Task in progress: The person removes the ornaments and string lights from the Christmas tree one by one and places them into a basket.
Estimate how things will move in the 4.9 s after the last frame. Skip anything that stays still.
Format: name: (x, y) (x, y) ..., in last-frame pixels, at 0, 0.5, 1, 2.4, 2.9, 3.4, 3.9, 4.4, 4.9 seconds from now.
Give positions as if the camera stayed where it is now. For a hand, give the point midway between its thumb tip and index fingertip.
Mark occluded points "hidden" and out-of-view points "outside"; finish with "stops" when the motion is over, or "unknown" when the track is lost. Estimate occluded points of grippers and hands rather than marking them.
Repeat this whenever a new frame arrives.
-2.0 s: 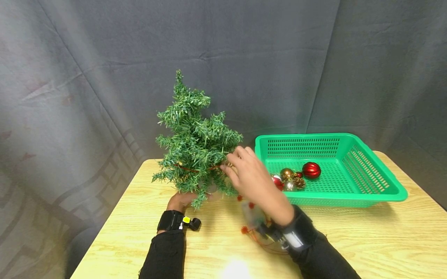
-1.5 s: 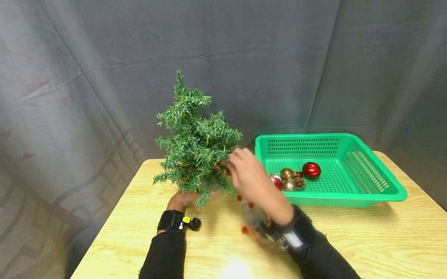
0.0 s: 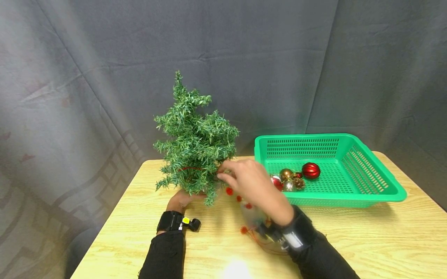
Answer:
red string lights with battery box: (248, 211) (247, 211) (249, 214) (249, 221) (252, 223) (255, 227) (264, 220) (263, 218) (263, 216)
small green Christmas tree: (194, 146) (194, 146) (194, 146) (194, 135) stops
left hand: (208, 191) (205, 191) (204, 189) (209, 178) unknown
right hand: (221, 177) (225, 170) (223, 173) (242, 207) (243, 211) (244, 200) (288, 219) (287, 220) (279, 230)

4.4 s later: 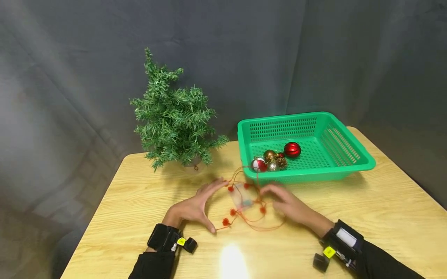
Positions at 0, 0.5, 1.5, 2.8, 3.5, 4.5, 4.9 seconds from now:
red string lights with battery box: (246, 201) (246, 199) (249, 200) (255, 191) (262, 167) (269, 163) (269, 166)
left hand: (225, 209) (231, 199) (248, 203) (247, 197) (255, 169) (258, 167) (253, 180)
right hand: (269, 202) (261, 212) (251, 201) (253, 193) (259, 170) (275, 168) (282, 166)

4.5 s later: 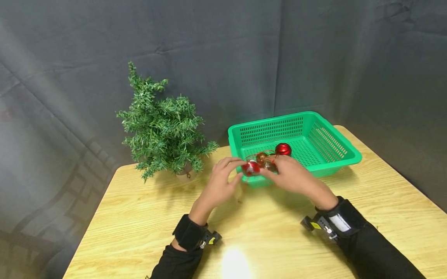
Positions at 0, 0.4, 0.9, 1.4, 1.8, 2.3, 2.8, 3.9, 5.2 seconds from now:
left hand: (248, 170) (244, 184) (239, 176) (243, 175) (242, 181) (245, 180) (245, 181) (222, 176) unknown
right hand: (264, 170) (271, 167) (268, 180) (260, 171) (251, 174) (266, 160) (273, 161) (274, 166) unknown

